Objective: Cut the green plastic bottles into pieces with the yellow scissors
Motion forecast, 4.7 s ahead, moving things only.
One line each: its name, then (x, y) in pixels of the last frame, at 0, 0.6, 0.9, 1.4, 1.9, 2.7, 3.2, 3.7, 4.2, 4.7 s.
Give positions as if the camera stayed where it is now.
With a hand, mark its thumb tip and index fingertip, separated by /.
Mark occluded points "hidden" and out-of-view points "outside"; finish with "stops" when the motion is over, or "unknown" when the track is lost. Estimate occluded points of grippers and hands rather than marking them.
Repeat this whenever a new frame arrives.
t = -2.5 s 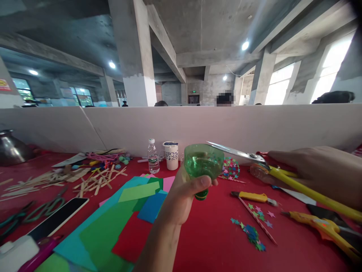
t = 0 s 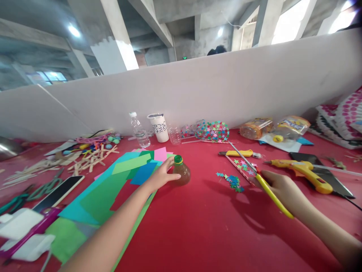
green plastic bottle top: (181, 172) (182, 172) (183, 172) (182, 172) (178, 162) (175, 156) (179, 146) (193, 151) (197, 150) (195, 145)
scissors with yellow and red handles: (259, 177) (257, 178) (256, 178) (256, 180) (247, 192) (231, 213) stops
left hand: (181, 175)/(181, 160) (187, 172)/(184, 164) (187, 173)/(185, 164) (187, 174)/(186, 166) (172, 154)/(179, 155) (165, 160)/(171, 156) (175, 160)/(171, 160) (206, 171)/(183, 176) (191, 154)/(194, 134) (188, 139)/(202, 130)

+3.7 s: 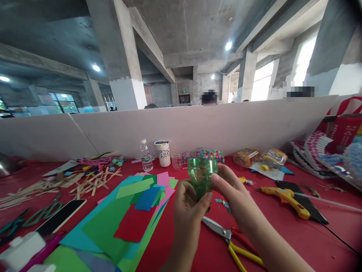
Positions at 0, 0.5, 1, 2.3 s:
green plastic bottle top: (203, 177) (205, 176) (204, 173) (225, 174)
left hand: (211, 191)/(196, 195) (202, 179)/(202, 164) (200, 169)/(207, 162) (229, 188)/(212, 162)
right hand: (211, 172)/(209, 168) (212, 171)/(216, 166) (215, 170)/(219, 165) (238, 158)/(213, 160)

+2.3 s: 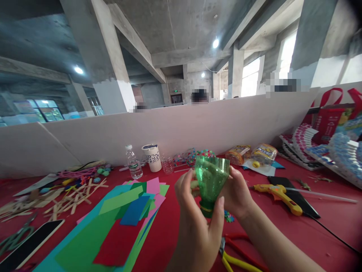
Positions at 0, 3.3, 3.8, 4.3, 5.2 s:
green plastic bottle top: (210, 183) (168, 193) (178, 197) (181, 189) (191, 186)
scissors with yellow and red handles: (225, 248) (227, 247) (226, 193) (223, 188) (218, 178)
left hand: (216, 199)/(194, 172) (168, 200)/(167, 199) (170, 203)/(166, 201) (172, 184)/(178, 179) (187, 174)/(192, 169)
right hand: (224, 163)/(198, 167) (238, 254)/(238, 247) (211, 206)/(208, 203) unknown

